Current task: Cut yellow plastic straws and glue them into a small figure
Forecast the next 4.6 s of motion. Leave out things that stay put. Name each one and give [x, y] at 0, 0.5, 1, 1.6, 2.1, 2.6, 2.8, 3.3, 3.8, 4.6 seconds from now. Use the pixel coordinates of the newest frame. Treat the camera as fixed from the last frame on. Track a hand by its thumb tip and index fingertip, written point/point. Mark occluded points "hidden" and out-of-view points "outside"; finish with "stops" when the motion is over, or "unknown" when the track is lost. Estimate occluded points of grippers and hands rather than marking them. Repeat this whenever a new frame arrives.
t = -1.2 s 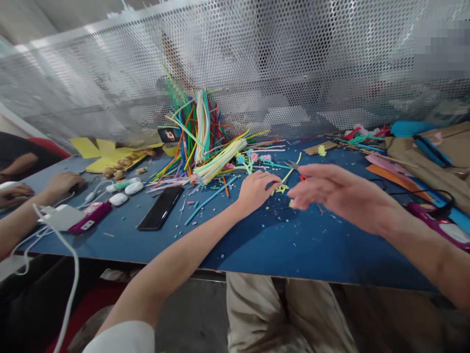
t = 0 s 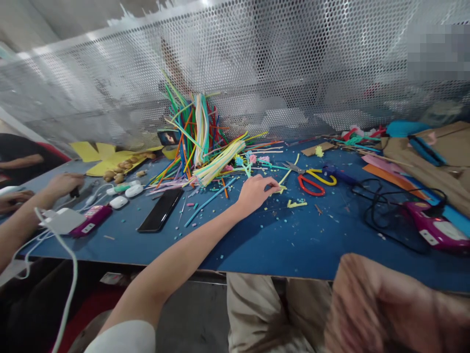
blue hot glue gun: [340, 176] [340, 176] [340, 176] [340, 176] [340, 176] [334, 171] [334, 172] [339, 149] [312, 175] [327, 178]
short yellow straw piece: [281, 188] [282, 189] [278, 190] [278, 190] [278, 190] [278, 190] [278, 190] [278, 190] [271, 189] [282, 190]
left hand: [280, 189]/[277, 189] [281, 191]/[279, 191] [277, 187]/[278, 187] [280, 190]/[282, 187] [275, 189]/[274, 188] [271, 183]/[274, 181] [269, 178]/[273, 178] [269, 177]/[268, 177] [288, 186]/[287, 186] [286, 183]/[285, 184]

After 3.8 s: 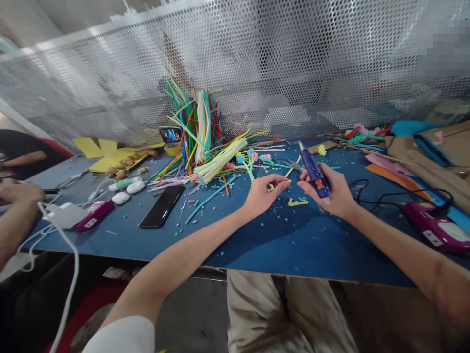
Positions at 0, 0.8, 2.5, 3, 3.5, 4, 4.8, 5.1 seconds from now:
blue hot glue gun: [314, 172] [327, 176] [330, 172] [346, 177] stops
yellow straw figure stem: [299, 203] [299, 203] [299, 203] [299, 203] [299, 203] [299, 203] [292, 182] [295, 180]
short yellow straw piece: [272, 186] [283, 187] [286, 183] [291, 182] [293, 185] [291, 199] hidden hidden
left hand: [289, 184]/[288, 184] [286, 181]/[286, 182] [287, 184]/[285, 186] [290, 186]/[289, 186] [295, 188]/[294, 192] [292, 201]/[289, 197] [280, 185]/[282, 184] [284, 186]/[288, 185]
right hand: [300, 189]/[310, 182] [324, 178]/[316, 190] [316, 175]/[325, 182] [304, 180]/[299, 178] [297, 189]/[295, 189] [303, 181]/[302, 182] [302, 184]/[314, 174] [296, 187]/[313, 178]

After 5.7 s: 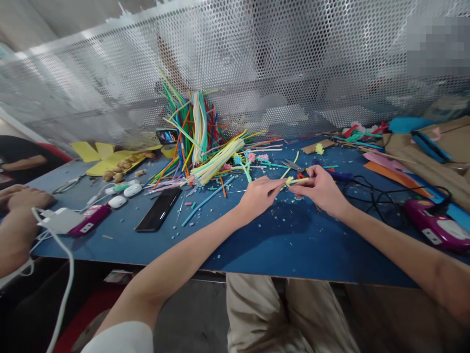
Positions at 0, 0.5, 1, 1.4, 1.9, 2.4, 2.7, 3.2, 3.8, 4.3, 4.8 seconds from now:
yellow straw figure stem: [297, 181] [298, 181] [292, 178] [289, 174] [289, 174] [289, 172] [289, 174] [288, 174] [287, 172] [286, 171] [288, 175]
left hand: [282, 188]/[289, 182] [281, 187]/[289, 183] [278, 184]/[283, 182] [274, 181]/[277, 174] [273, 181]/[273, 181] [274, 180]/[274, 180] [274, 180]/[274, 180] [274, 181]/[274, 181] [273, 181]/[272, 182] [271, 181]/[272, 180] [275, 183]/[276, 179]
right hand: [291, 188]/[311, 178] [293, 188]/[308, 179] [308, 170]/[306, 169] [310, 173]/[306, 172] [307, 182]/[306, 183] [305, 184]/[305, 179] [307, 181]/[303, 180] [310, 182]/[305, 182] [304, 197]/[295, 197] [302, 204]/[292, 204] [312, 181]/[305, 183]

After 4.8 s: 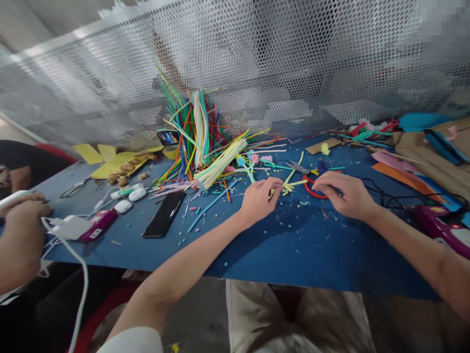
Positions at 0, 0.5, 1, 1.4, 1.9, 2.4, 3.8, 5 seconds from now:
yellow straw figure stem: [295, 183] [296, 185] [296, 187] [298, 180] [315, 203] [321, 214] [318, 210] [305, 194]
left hand: [281, 189]/[282, 185] [282, 190]/[284, 187] [283, 190]/[285, 187] [282, 188]/[283, 187] [298, 205]/[299, 201] [302, 208]/[303, 207] [298, 209]/[296, 209] [287, 201]/[285, 201]
right hand: [321, 188]/[313, 191] [325, 184]/[319, 182] [325, 182]/[325, 182] [315, 198]/[315, 193] [308, 204]/[305, 203] [309, 207]/[308, 207] [307, 211]/[303, 208] [315, 198]/[308, 194]

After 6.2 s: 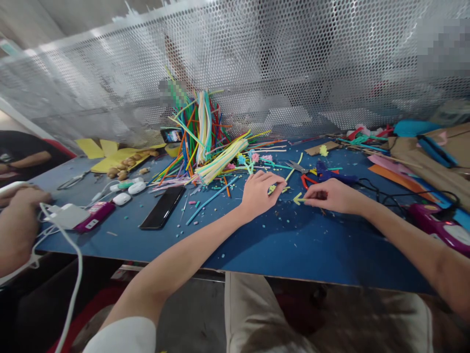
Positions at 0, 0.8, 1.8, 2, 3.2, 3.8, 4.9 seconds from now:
left hand: [285, 185]/[284, 186] [298, 199]/[306, 195] [299, 208]/[308, 198] [298, 207]/[307, 197] [301, 211]/[312, 197] [300, 208]/[310, 195] [295, 192]/[294, 196]
right hand: [307, 204]/[307, 204] [307, 195]/[300, 192] [308, 196]/[311, 199] [308, 195]/[309, 197] [309, 193]/[311, 197] [308, 192]/[309, 193] [306, 193]/[304, 194]

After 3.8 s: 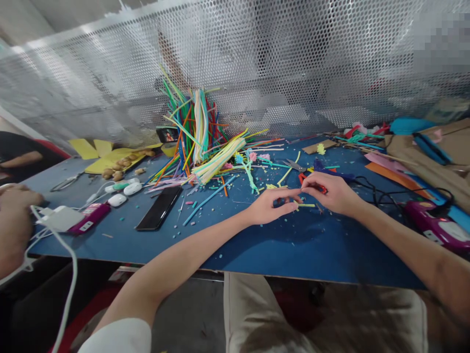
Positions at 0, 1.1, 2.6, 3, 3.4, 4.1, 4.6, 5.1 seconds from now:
yellow straw figure stem: [305, 205] [305, 205] [305, 205] [305, 205] [305, 205] [305, 205] [301, 196] [301, 195]
left hand: [297, 207]/[307, 194] [292, 191]/[291, 195] [292, 193]/[293, 193] [292, 193]/[293, 193] [292, 192]/[292, 192] [286, 193]/[285, 194] [285, 189]/[284, 190] [289, 197]/[291, 193]
right hand: [306, 191]/[306, 192] [303, 192]/[301, 193] [303, 193]/[301, 195] [301, 193]/[299, 194] [303, 193]/[300, 195] [304, 197]/[300, 195] [311, 200]/[311, 201] [309, 197]/[311, 199]

